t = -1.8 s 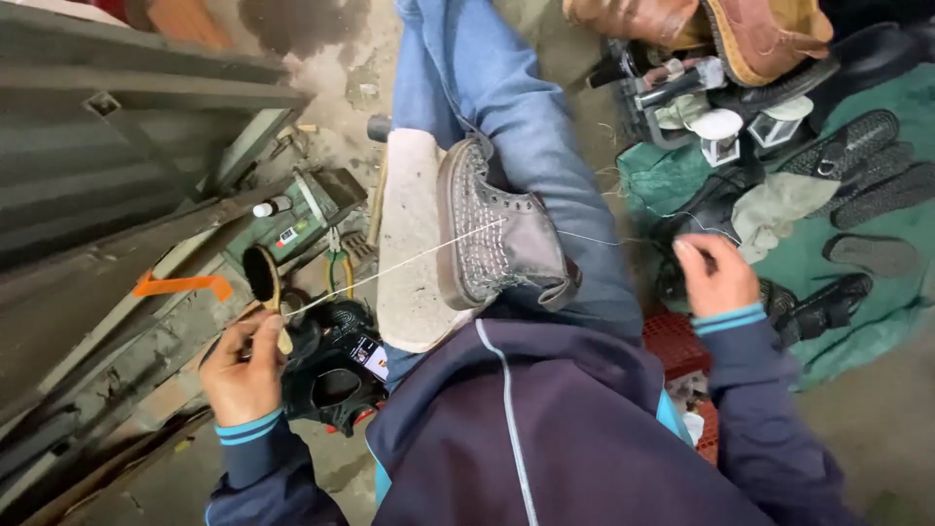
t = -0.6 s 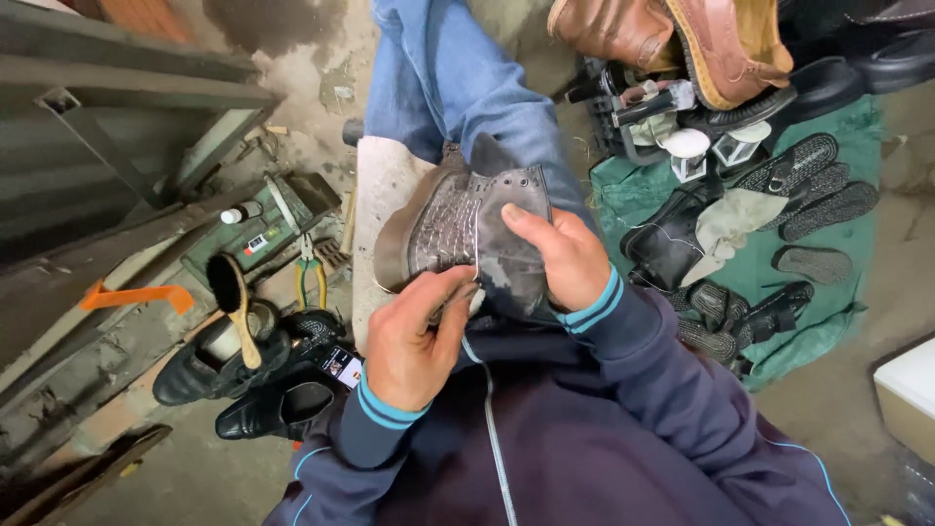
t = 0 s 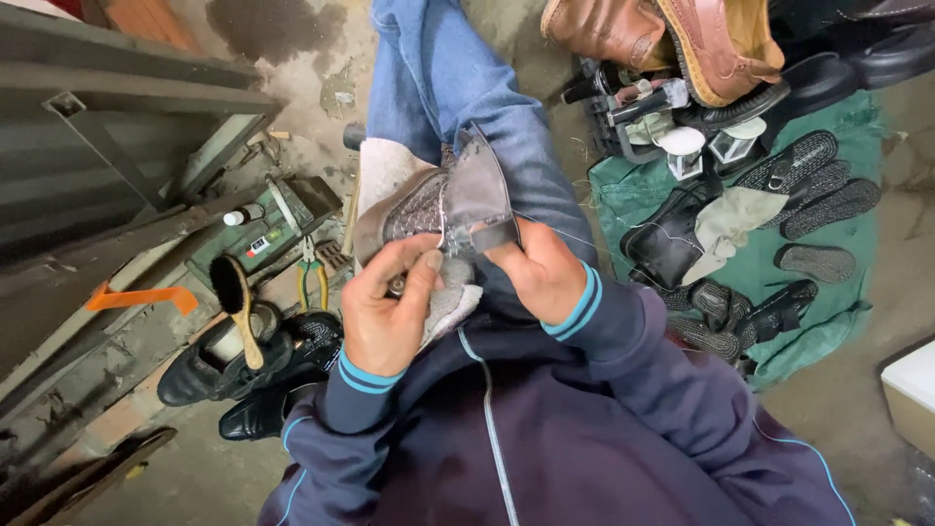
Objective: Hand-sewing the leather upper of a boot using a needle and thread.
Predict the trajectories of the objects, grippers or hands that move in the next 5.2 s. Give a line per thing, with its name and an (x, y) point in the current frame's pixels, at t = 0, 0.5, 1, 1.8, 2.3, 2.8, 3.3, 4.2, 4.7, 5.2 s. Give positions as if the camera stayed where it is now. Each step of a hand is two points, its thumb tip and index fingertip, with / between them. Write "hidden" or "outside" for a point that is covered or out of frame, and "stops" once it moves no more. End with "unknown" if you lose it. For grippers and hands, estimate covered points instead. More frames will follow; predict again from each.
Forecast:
dark leather boot with white stitching: (443, 212) (452, 247) (446, 186) (470, 193) stops
white sewing thread: (443, 216) (464, 215) (464, 215) (464, 215) (464, 215) (464, 215) (493, 177) (504, 194) (537, 194) (521, 181)
sewing awl (hook needle): (399, 282) (404, 298) (409, 311) hidden hidden hidden hidden hidden hidden hidden
left hand: (431, 253)/(439, 240) (424, 295)/(435, 278) (438, 297)/(433, 269) (455, 265)/(469, 231) (454, 260)/(476, 228) (459, 251)/(488, 224) (458, 238)/(476, 216) (446, 243)/(465, 219) (456, 232)/(479, 214) (460, 232)/(478, 213)
right hand: (478, 219)/(473, 243) (507, 266)/(489, 258) (467, 239)/(455, 210) (512, 196)/(499, 200) (514, 200)/(502, 196) (507, 223)/(493, 191) (495, 182)/(474, 170) (497, 202)/(495, 202) (543, 206)/(537, 207) (534, 184)/(532, 187)

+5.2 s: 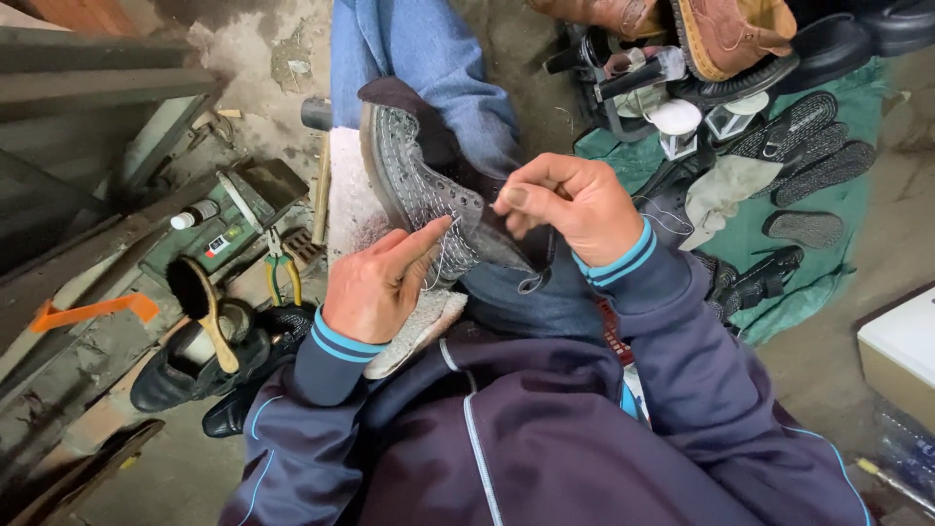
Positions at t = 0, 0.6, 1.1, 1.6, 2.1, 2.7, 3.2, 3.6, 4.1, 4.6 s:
dark leather boot with white stitching: (431, 197) (429, 190) (434, 188) (440, 191) (441, 201) (450, 211) stops
white sewing thread: (489, 206) (447, 243) (454, 236) (432, 241) (417, 262) (552, 212) (572, 212) (590, 228) (590, 235) (594, 235)
sewing awl (hook needle): hidden hidden hidden (422, 260) (360, 332) (421, 261) hidden hidden hidden hidden
left hand: (428, 249)/(447, 225) (418, 245)/(440, 223) (455, 237)/(425, 257) (446, 253)/(412, 271) (376, 330)/(362, 345) (454, 259)/(435, 249) (295, 312)/(297, 308) (320, 368)/(311, 378) (325, 362)/(300, 376) (321, 363)/(297, 378)
right hand: (508, 191)/(506, 193) (494, 219)/(461, 197) (499, 226)/(472, 210) (482, 262)/(468, 219) (479, 227)/(485, 205) (639, 222)/(633, 216) (636, 231)/(640, 231) (636, 244)/(643, 238) (628, 254)/(634, 244) (628, 256)/(636, 234)

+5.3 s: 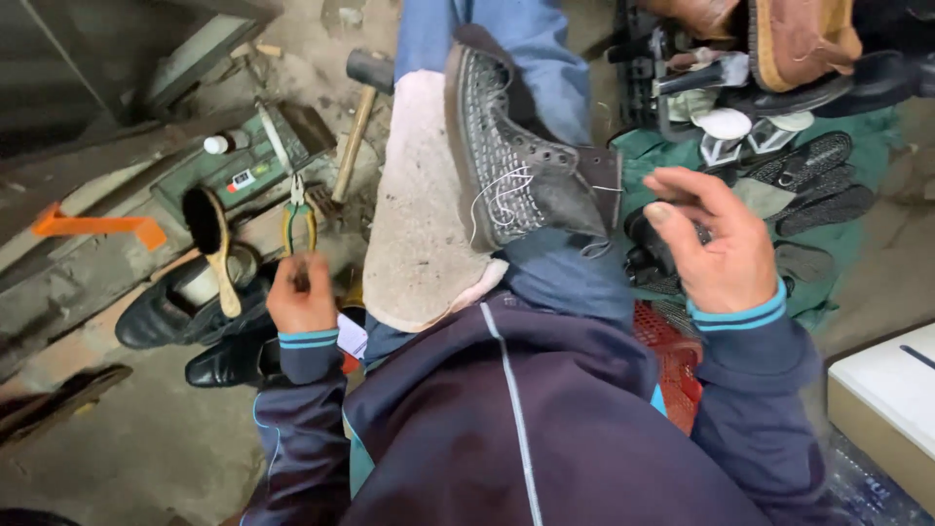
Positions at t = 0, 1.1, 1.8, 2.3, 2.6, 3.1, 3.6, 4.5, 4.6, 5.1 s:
dark leather boot with white stitching: (517, 161) (515, 145) (532, 144) (521, 153) (520, 144) (520, 142) (538, 137) (524, 134) stops
white sewing thread: (504, 187) (512, 199) (499, 196) (488, 187) (523, 185) (612, 184) (527, 190) stops
left hand: (317, 260)/(314, 259) (519, 237)/(500, 261) (428, 294)/(421, 310) (485, 213)/(479, 160) (518, 207)/(523, 192) (518, 205)/(532, 180) (518, 216)/(527, 176) (492, 231)/(514, 198) (492, 233)/(513, 199) (499, 227)/(530, 192)
right hand: (654, 206)/(658, 177) (570, 174)/(583, 196) (659, 195)/(667, 201) (585, 181)/(567, 160) (597, 184)/(590, 191) (719, 140)/(695, 176) (588, 215)/(608, 151) (556, 184)/(549, 171) (556, 182)/(548, 170) (561, 197)/(548, 166)

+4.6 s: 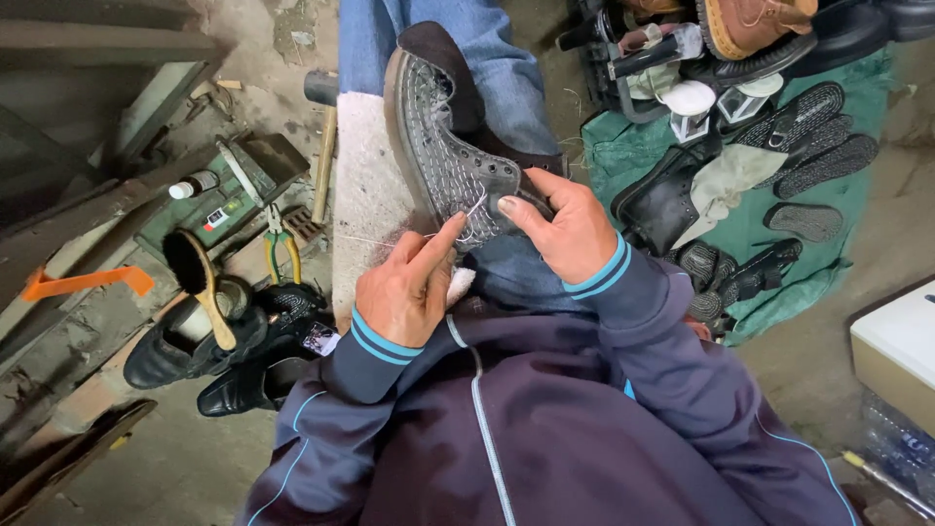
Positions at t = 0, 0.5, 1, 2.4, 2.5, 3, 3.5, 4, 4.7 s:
white sewing thread: (476, 207) (476, 207) (547, 193) (468, 209) (468, 209) (470, 215) (409, 236) (442, 236) (468, 204)
sewing awl (hook needle): hidden hidden hidden hidden hidden (414, 258) (407, 275) (401, 291) (440, 240)
left hand: (445, 256)/(462, 219) (453, 248)/(480, 209) (456, 235)/(473, 206) (455, 223)/(454, 218) (454, 219)/(455, 216) (436, 249)/(409, 274) (434, 266)/(437, 256) (399, 317)/(416, 300) (470, 234)/(460, 220)
right hand: (504, 196)/(497, 183) (514, 209)/(493, 181) (594, 167)/(571, 189) (506, 194)/(478, 179) (514, 206)/(482, 185) (500, 209)/(488, 170) (454, 232)/(464, 199) (483, 210)/(496, 164) (512, 205)/(520, 156)

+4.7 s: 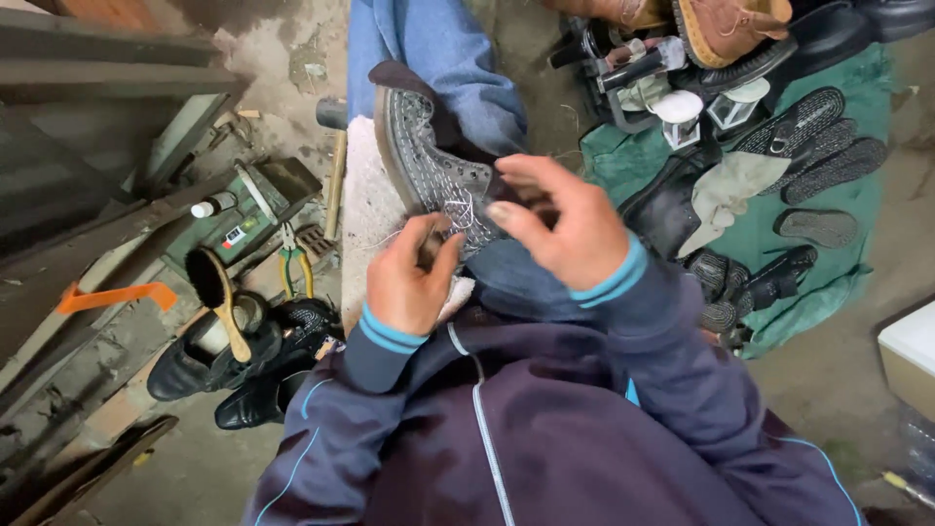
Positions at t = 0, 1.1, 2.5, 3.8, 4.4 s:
white sewing thread: (457, 212) (449, 225) (444, 208) (554, 202) (472, 220)
sewing awl (hook needle): (431, 245) (424, 261) hidden hidden (445, 258)
left hand: (459, 239)/(449, 227) (438, 251)/(427, 271) (289, 266)/(285, 253) (459, 232)/(468, 216) (458, 245)/(467, 231)
right hand: (492, 208)/(500, 162) (498, 187)/(510, 205) (563, 188)/(556, 172) (627, 126)/(613, 158) (491, 242)/(507, 190)

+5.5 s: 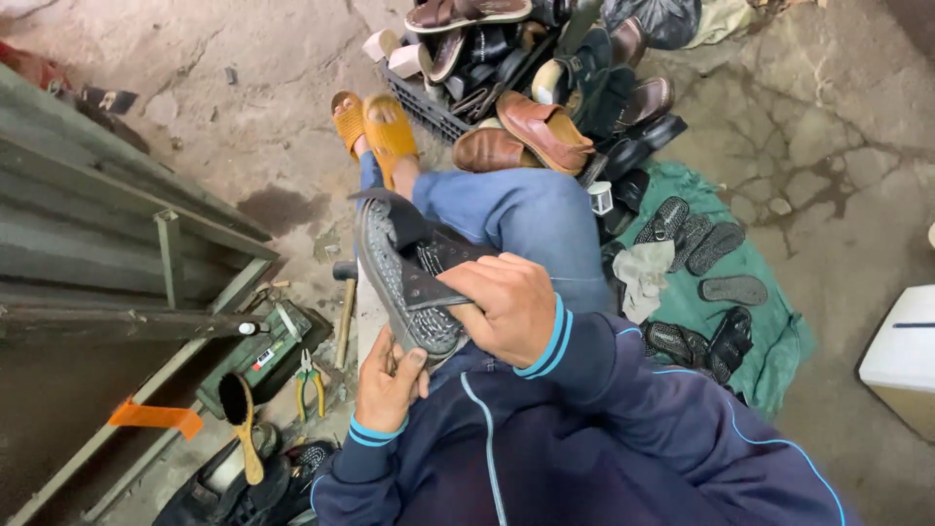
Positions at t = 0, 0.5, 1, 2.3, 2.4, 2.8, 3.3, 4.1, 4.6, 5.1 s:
dark leather boot with white stitching: (413, 278) (442, 284) (463, 275) (418, 231) (424, 231) (442, 251) (438, 235) stops
white sewing thread: hidden hidden (429, 306) (417, 241) (417, 241) (417, 241) (417, 241) (417, 241) (483, 211) (423, 253)
sewing awl (hook needle): hidden hidden (395, 348) (341, 340) (342, 330) hidden hidden hidden hidden hidden
left hand: (421, 348)/(406, 312) (430, 345)/(426, 318) (432, 331)/(413, 296) (368, 325)/(366, 312) (365, 315)/(363, 303) (409, 267)/(412, 240) (428, 286)/(444, 262) (434, 286)/(454, 261) (430, 275)/(442, 260) (418, 271)/(432, 257)
right hand: (455, 301)/(442, 288) (471, 310)/(467, 296) (503, 268)/(540, 296) (446, 228)/(439, 233) (457, 231)/(452, 235) (468, 254)/(481, 252) (479, 244)/(473, 246) (486, 260)/(464, 241) (509, 193)/(498, 199) (476, 254)/(467, 252)

